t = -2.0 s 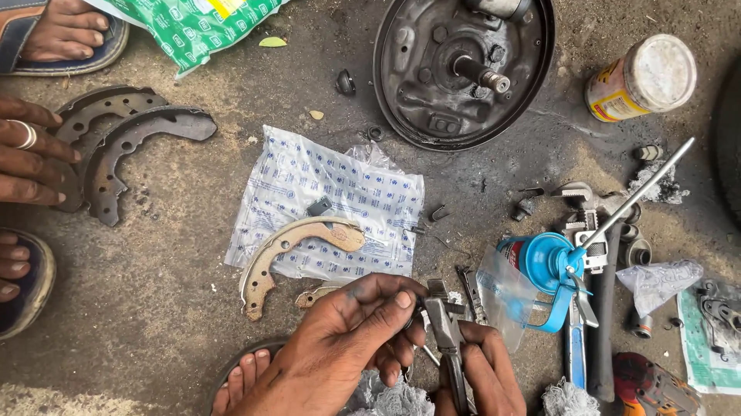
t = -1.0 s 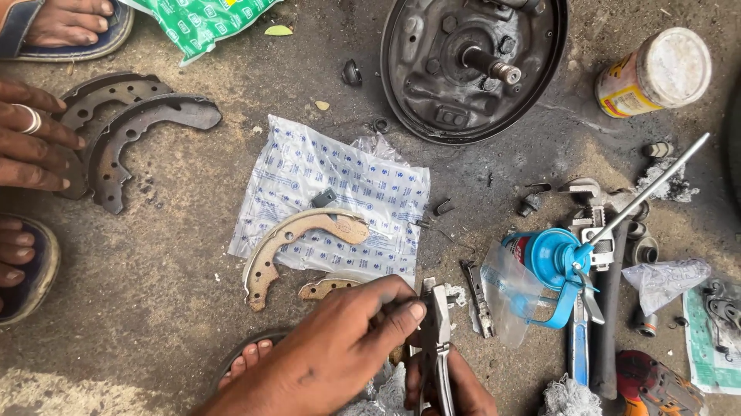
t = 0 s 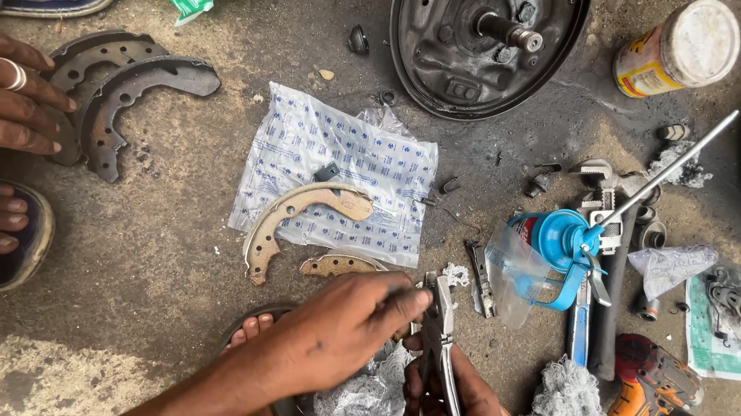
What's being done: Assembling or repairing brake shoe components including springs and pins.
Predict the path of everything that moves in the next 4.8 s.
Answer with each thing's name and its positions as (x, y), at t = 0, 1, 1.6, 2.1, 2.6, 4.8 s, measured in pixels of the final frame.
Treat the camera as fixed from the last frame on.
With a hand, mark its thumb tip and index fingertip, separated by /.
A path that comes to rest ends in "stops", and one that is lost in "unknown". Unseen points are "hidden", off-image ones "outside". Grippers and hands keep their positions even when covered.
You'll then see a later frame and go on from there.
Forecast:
steel combination pliers: (438, 333) (431, 328) (424, 331) (420, 333) (417, 336) hidden
small dark threaded brake adjuster bolt: (428, 296) (424, 287) hidden hidden (402, 295) (477, 258)
left hand: (422, 302)/(400, 330) (407, 308)/(399, 286) (376, 308)/(382, 295) (372, 318)/(373, 302) (398, 310)/(388, 304) unknown
right hand: (444, 354)/(417, 346) (408, 387)/(407, 348) (408, 368)/(394, 355) (396, 387)/(394, 350) (396, 383)/(389, 350) (529, 304)/(499, 262)

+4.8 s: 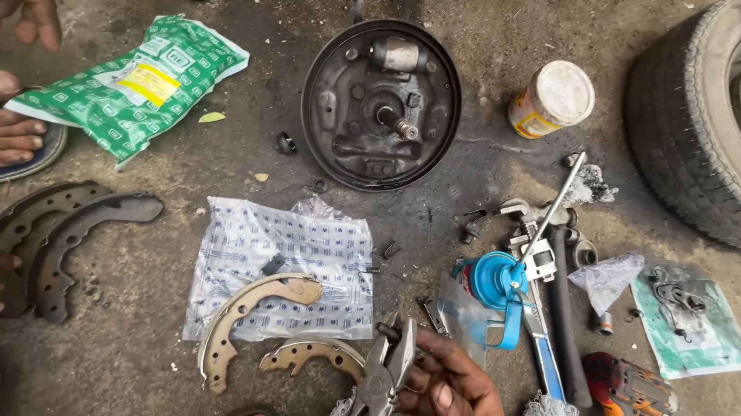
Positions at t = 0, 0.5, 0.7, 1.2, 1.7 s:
small dark threaded brake adjuster bolt: (391, 333) (399, 329) (398, 339) (403, 384) outside
right hand: (439, 366)/(414, 331) (422, 355)/(419, 337) (429, 352)/(416, 351) (416, 405)/outside outside

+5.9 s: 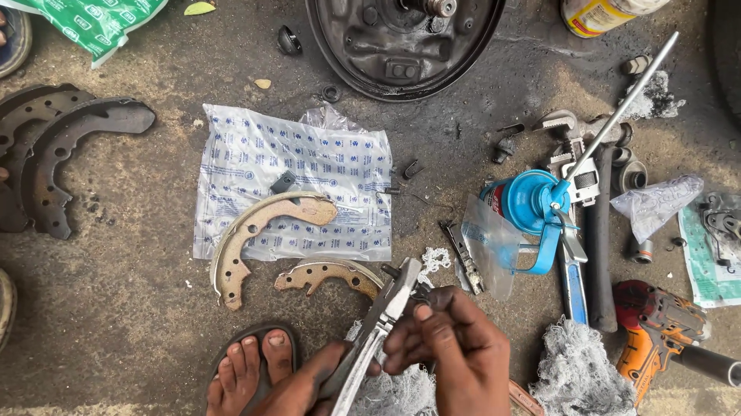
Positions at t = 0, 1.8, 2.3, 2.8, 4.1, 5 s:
steel combination pliers: hidden (415, 400) (410, 386) (416, 391) (402, 352) hidden
small dark threaded brake adjuster bolt: (406, 283) (479, 383) (468, 358) (482, 363) (446, 317) (422, 286)

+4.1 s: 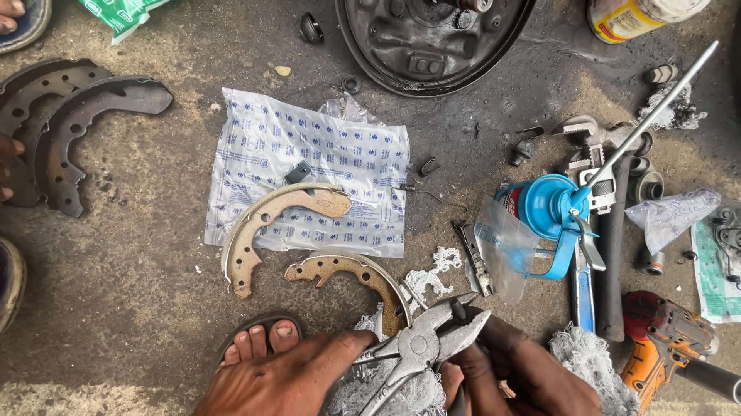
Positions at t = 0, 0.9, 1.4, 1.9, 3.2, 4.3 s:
steel combination pliers: (415, 348) hidden hidden (411, 340) (420, 333) (430, 336)
small dark threaded brake adjuster bolt: (462, 314) (442, 282) (456, 280) (450, 288) (459, 285) (473, 290)
right hand: (463, 337)/(474, 315) (466, 310)/(475, 287) (482, 321)/(491, 288) (478, 317)/(485, 294) (491, 301)/(466, 313) (516, 309)/(476, 295)

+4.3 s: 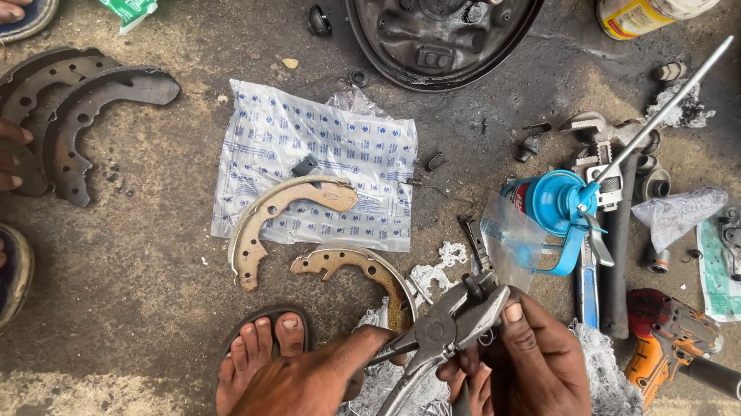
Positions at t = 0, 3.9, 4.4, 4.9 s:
steel combination pliers: (433, 336) (426, 300) (423, 300) (419, 300)
small dark threaded brake adjuster bolt: (477, 291) (462, 255) (438, 241) (458, 262)
left hand: (389, 386)/(378, 332) (362, 371)/(373, 314) unknown
right hand: (520, 311)/(481, 296) (502, 280)/(477, 295) (452, 256)/(462, 242) (493, 269)/(472, 289)

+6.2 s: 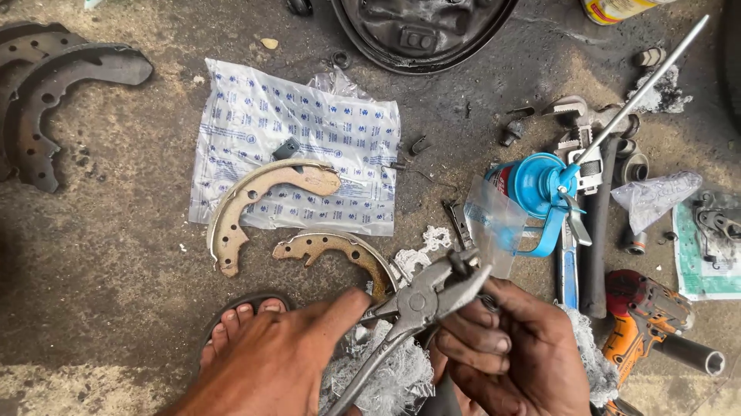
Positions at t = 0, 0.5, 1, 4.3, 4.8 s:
small dark threaded brake adjuster bolt: (465, 270) (432, 239) (441, 241) hidden (435, 238)
right hand: (493, 270)/(496, 313) (444, 272)/(462, 243) (465, 260)/(450, 275) (453, 292)/(454, 278) (455, 250)/(462, 236)

